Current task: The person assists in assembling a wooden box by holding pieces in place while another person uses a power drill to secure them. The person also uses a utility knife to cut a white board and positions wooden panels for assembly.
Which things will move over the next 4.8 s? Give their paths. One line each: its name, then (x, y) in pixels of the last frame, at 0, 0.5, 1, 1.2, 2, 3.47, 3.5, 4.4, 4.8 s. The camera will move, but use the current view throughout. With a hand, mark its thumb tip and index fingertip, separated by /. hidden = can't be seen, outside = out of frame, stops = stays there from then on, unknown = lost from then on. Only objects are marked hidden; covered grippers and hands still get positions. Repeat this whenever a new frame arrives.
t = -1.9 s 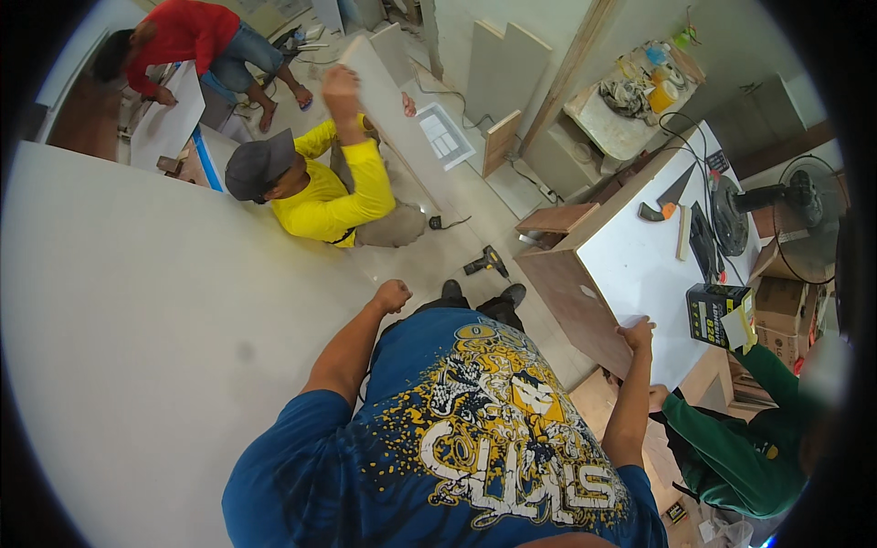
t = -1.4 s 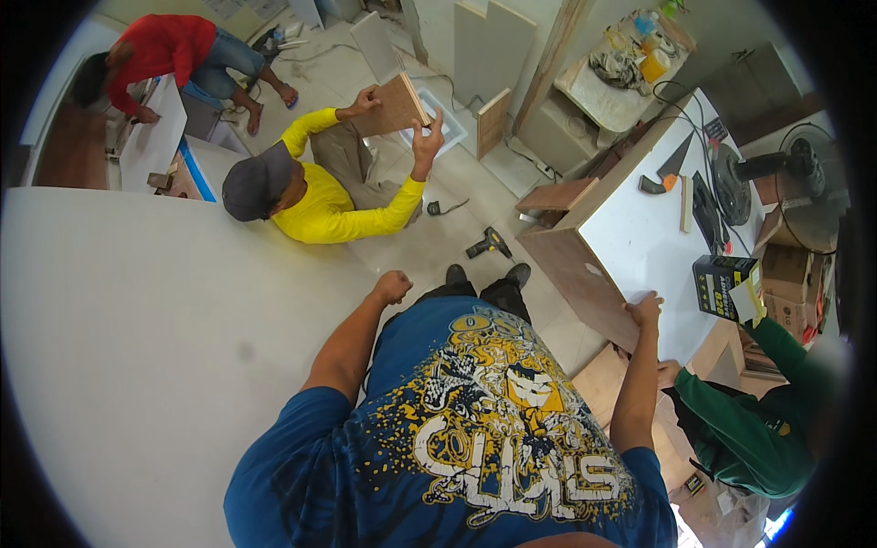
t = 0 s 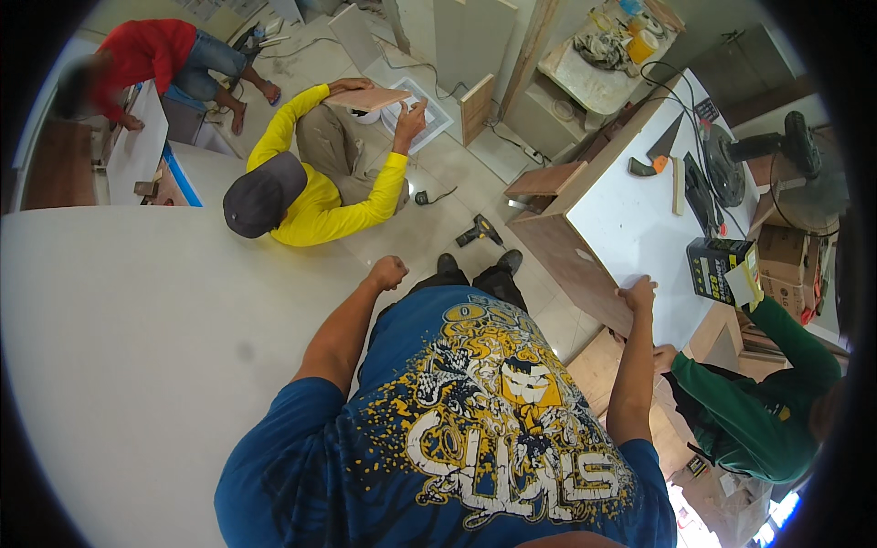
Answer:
left hand: (407, 269)/(404, 274) (406, 281)/(405, 283) (406, 288)/(407, 285) (411, 281)/(410, 281) (415, 278)/(415, 278) stops

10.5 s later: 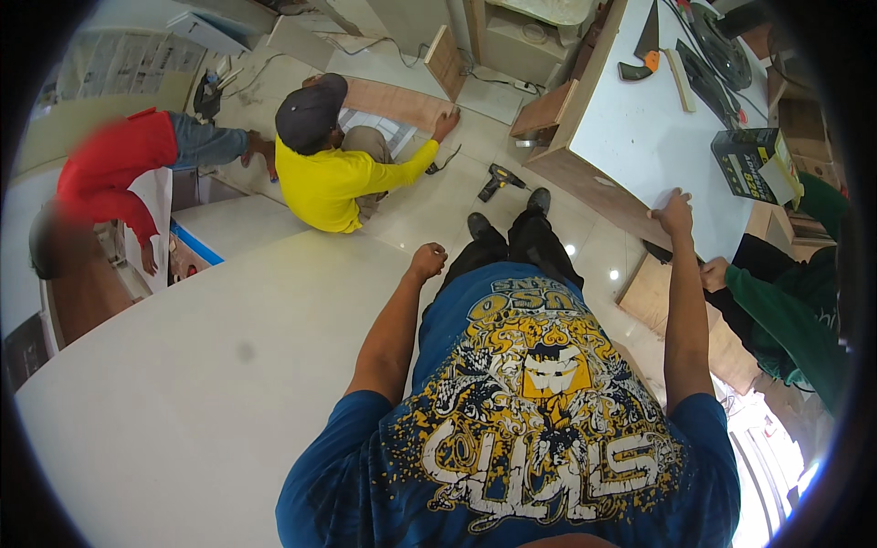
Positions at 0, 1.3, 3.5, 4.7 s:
long plywood panel: (391, 101) (391, 101) (405, 60) (388, 77)
left hand: (446, 256)/(445, 256) (469, 267)/(455, 277) (405, 44)/(401, 40) (411, 53)/(422, 50)
right hand: (651, 217)/(679, 190) (652, 213)/(673, 192) (584, 175)/(593, 136) (435, 17)/(443, 10)

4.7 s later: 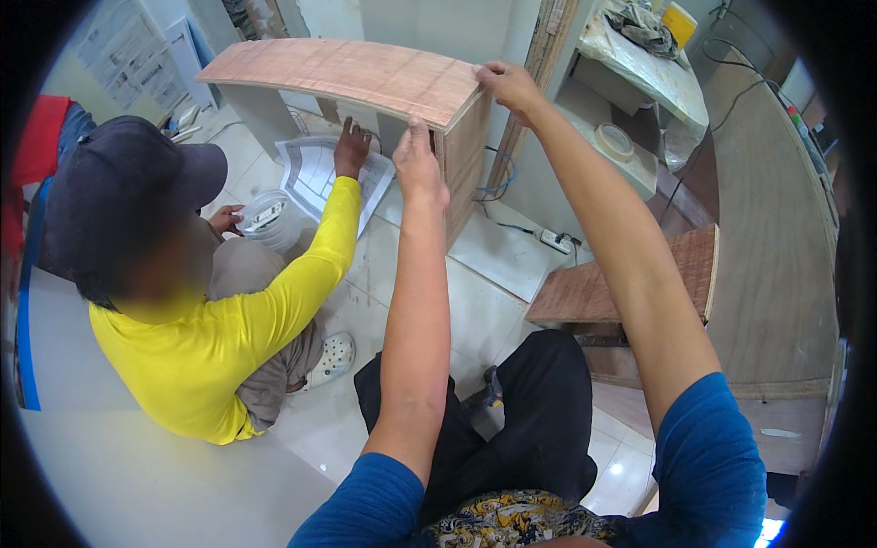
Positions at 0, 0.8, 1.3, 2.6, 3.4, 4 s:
long plywood panel: (349, 71) (354, 76) (372, 79) (365, 63) (372, 77) (349, 114)
left hand: (416, 116)/(436, 121) (428, 111)/(435, 122) (449, 128)/(443, 145) (422, 111)/(414, 111) (412, 112)/(423, 106) (401, 137)/(404, 141)

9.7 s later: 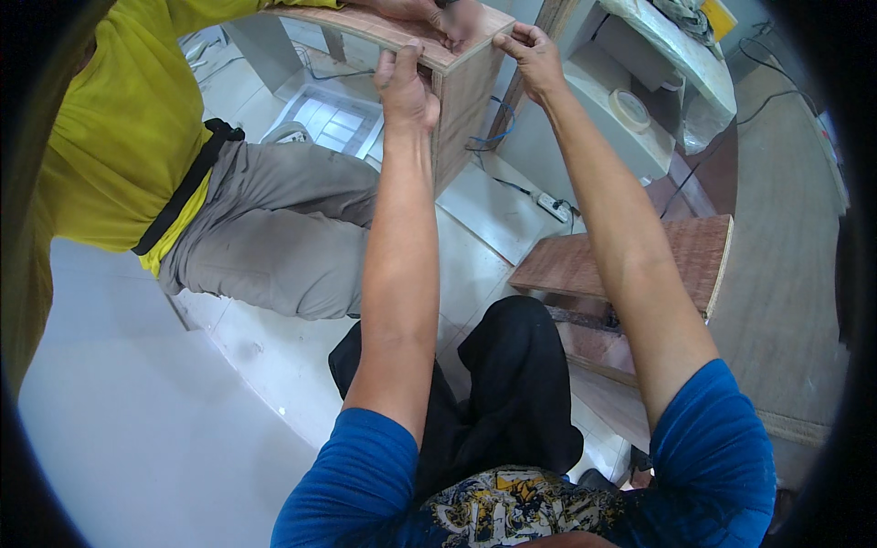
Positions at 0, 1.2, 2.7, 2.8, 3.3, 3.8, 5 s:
long plywood panel: (388, 18) (392, 17) (389, 16) (389, 16) (385, 14) (387, 10) outside

